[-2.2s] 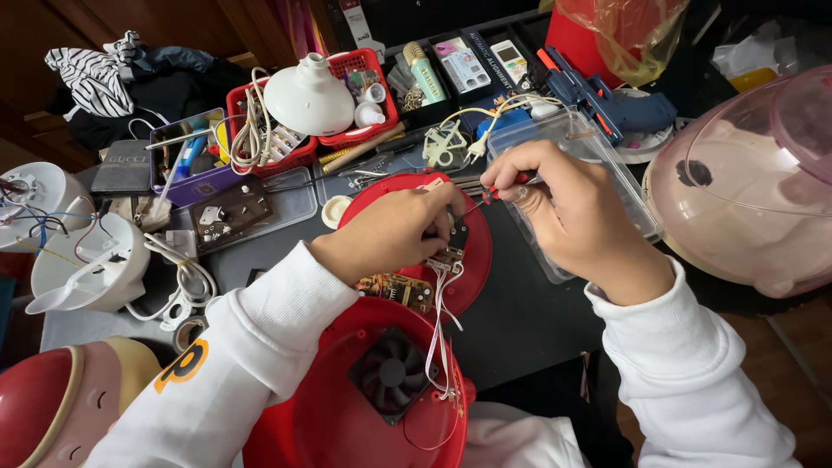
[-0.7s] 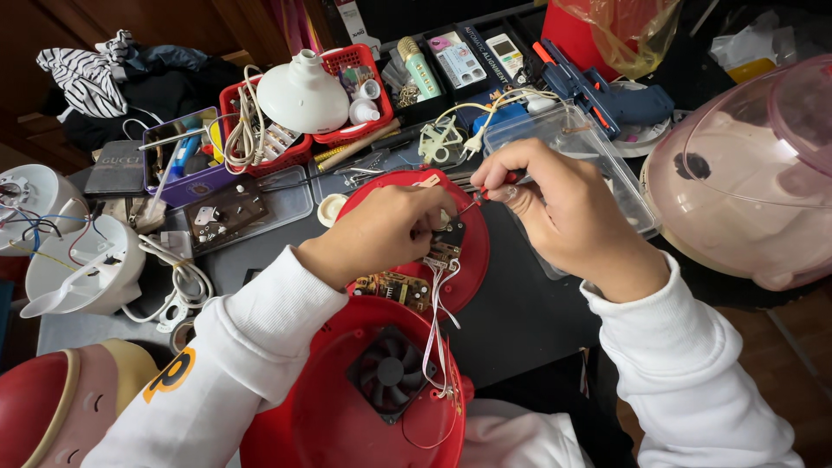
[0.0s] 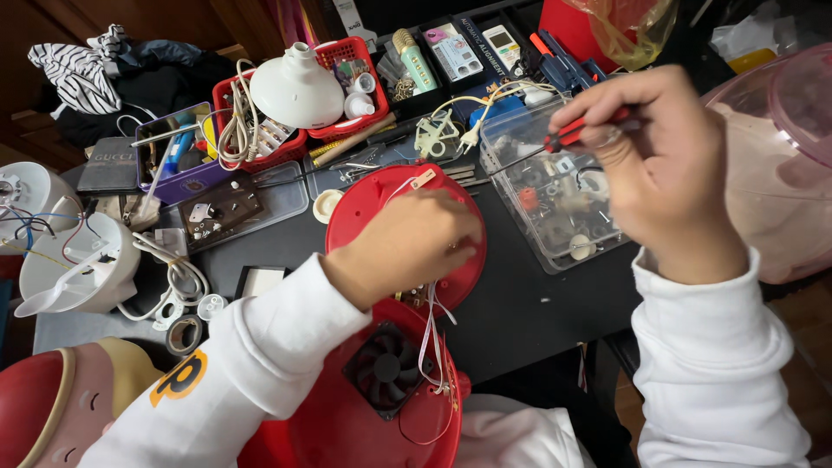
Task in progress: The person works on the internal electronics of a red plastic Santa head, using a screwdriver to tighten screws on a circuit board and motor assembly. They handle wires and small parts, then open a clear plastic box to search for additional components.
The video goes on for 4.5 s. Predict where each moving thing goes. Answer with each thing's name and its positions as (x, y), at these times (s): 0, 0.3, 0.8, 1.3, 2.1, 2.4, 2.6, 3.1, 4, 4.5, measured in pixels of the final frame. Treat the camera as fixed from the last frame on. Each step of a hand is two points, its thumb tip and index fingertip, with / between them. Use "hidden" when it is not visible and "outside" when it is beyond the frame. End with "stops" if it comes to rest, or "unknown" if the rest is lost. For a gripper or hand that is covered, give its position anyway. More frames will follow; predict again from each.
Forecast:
red and black screwdriver: (567, 135) (629, 104) (608, 115) (567, 130) (514, 158) (520, 152) (515, 155) (507, 164) (480, 193) (471, 208)
left hand: (466, 248)/(470, 246) (544, 308)/(543, 318) (562, 317)/(558, 327) (452, 212)/(446, 224) (425, 230)/(425, 241) (424, 229)/(425, 241) (424, 233)/(424, 244) (431, 236)/(420, 242) (419, 231)/(419, 238) (416, 232)/(420, 238)
right hand: (582, 120)/(599, 113) (664, 88)/(702, 70) (644, 104)/(667, 86) (593, 120)/(612, 108) (535, 146)/(542, 141) (538, 140)/(549, 136) (534, 143)/(543, 141) (521, 153)/(530, 150) (471, 197)/(469, 196) (461, 205)/(460, 218)

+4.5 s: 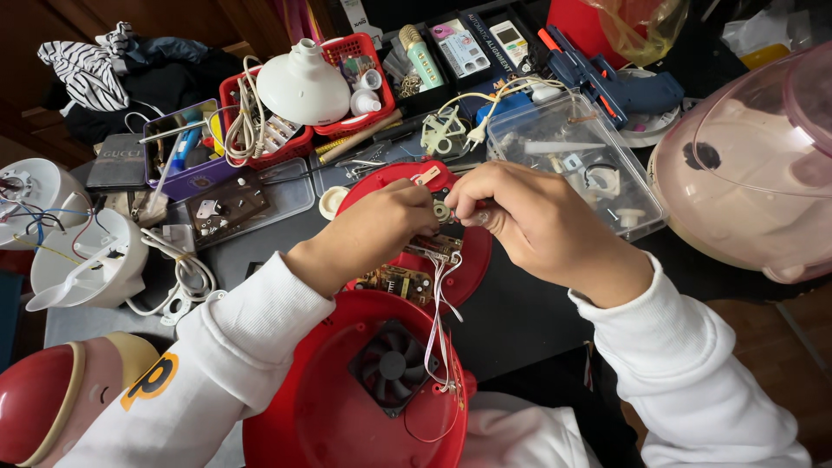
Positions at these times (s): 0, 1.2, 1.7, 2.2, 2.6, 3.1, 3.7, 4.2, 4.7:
right hand: (468, 202)/(468, 216) (469, 204)/(464, 216) (466, 211)/(464, 222) (466, 208)/(468, 222) (465, 213)/(465, 225) (474, 218)/(456, 247) (473, 232)/(452, 261) (412, 252)/(424, 228) (437, 221)/(435, 205)

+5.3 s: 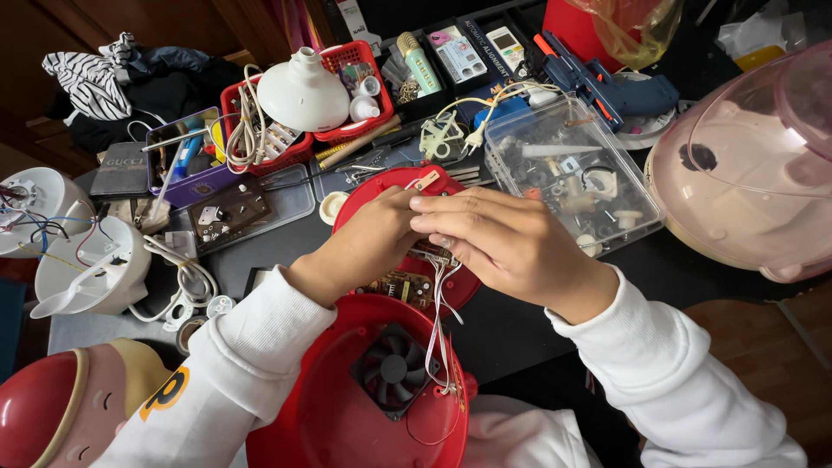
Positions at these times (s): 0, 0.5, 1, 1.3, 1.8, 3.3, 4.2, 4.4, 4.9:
right hand: (440, 234)/(419, 224) (444, 230)/(433, 227) (436, 237)/(431, 213) (433, 240)/(426, 219) (435, 237)/(435, 211) (441, 241)/(437, 230) (438, 234)/(448, 220) (454, 221)/(444, 199) (458, 219)/(432, 203)

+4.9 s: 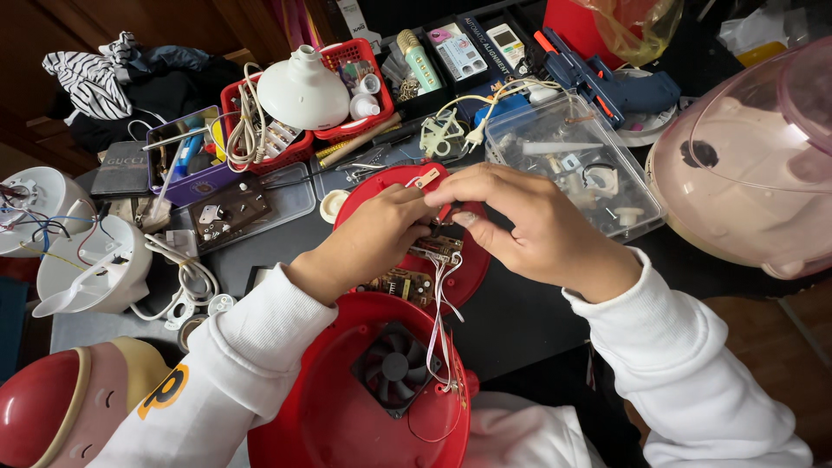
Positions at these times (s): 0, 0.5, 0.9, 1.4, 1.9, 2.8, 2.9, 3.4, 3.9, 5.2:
red and black screwdriver: (446, 212) (548, 148) (571, 138) (656, 104) (698, 77) (632, 173) (630, 172) (603, 177) (607, 174) (624, 218)
round red plate with circuit boards: (415, 241) (415, 241) (415, 241) (415, 241) (415, 241) (414, 238) (413, 238) (415, 238) (415, 221) (385, 203)
red bowl-shaped housing with fan: (361, 385) (361, 385) (361, 385) (361, 385) (361, 385) (361, 385) (361, 385) (361, 385) (375, 385) (406, 363)
left hand: (424, 228)/(425, 228) (413, 223)/(438, 223) (417, 231)/(431, 235) (406, 213)/(429, 198) (391, 213)/(401, 205) (385, 241)/(373, 221) (385, 241)/(374, 218) (386, 241)/(383, 214) (392, 231)/(368, 172) (363, 215)/(340, 194)
right hand: (458, 216)/(432, 200) (537, 137)/(556, 121) (568, 124)/(597, 103) (660, 72)/(704, 56) (668, 58)/(714, 44) (603, 202)/(610, 193) (603, 200)/(609, 191) (576, 204)/(580, 192) (572, 202)/(582, 179) (606, 242)/(602, 227)

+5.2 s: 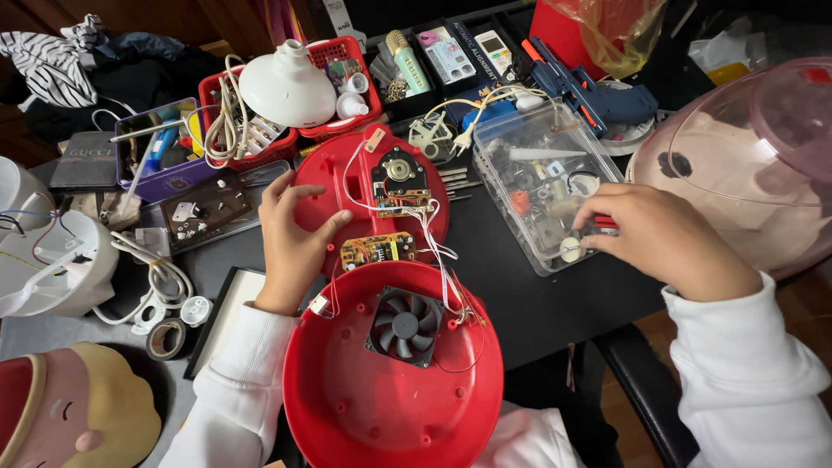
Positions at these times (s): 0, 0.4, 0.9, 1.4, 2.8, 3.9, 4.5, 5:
red and black screwdriver: (605, 224) (599, 236) (601, 237) (601, 235) (465, 222) (477, 222) stops
round red plate with circuit boards: (370, 204) (362, 207) (365, 206) (363, 186) (369, 183) stops
left hand: (348, 215)/(324, 194) (308, 215)/(290, 190) (324, 222)/(290, 184) (316, 220)/(293, 182) (320, 219)/(297, 177) (320, 217)/(300, 179) (323, 216)/(303, 176) (327, 213)/(300, 174)
right hand: (587, 246)/(583, 232) (587, 257)/(581, 248) (586, 253)/(580, 248) (588, 252)/(584, 249) (447, 238)/(433, 156) (456, 243)/(433, 173) (459, 231)/(435, 183) (460, 230)/(430, 186)

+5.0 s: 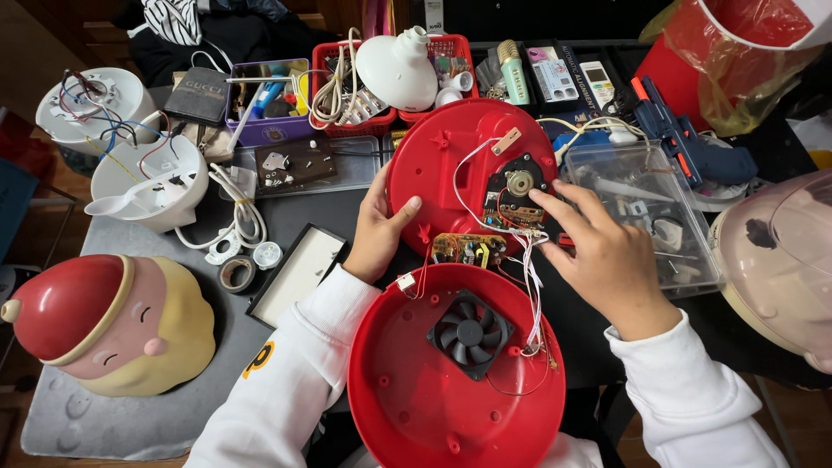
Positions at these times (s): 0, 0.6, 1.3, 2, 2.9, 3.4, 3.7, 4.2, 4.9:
red and black screwdriver: (566, 241) (557, 246) (558, 246) (555, 249) stops
tiny metal screw: hidden hidden hidden hidden hidden hidden hidden (381, 140) (456, 211)
left hand: (419, 195)/(400, 153) (419, 195)/(401, 153) (420, 195)/(401, 153) (418, 195)/(401, 155) (334, 165)/(336, 157) (310, 165)/(315, 162) (306, 164)/(313, 161) (374, 135)/(355, 107) (444, 212)/(414, 150)
right hand: (543, 244)/(531, 194) (541, 240)/(531, 219) (541, 238)/(531, 219) (539, 241)/(532, 229) (539, 238)/(536, 237) stops

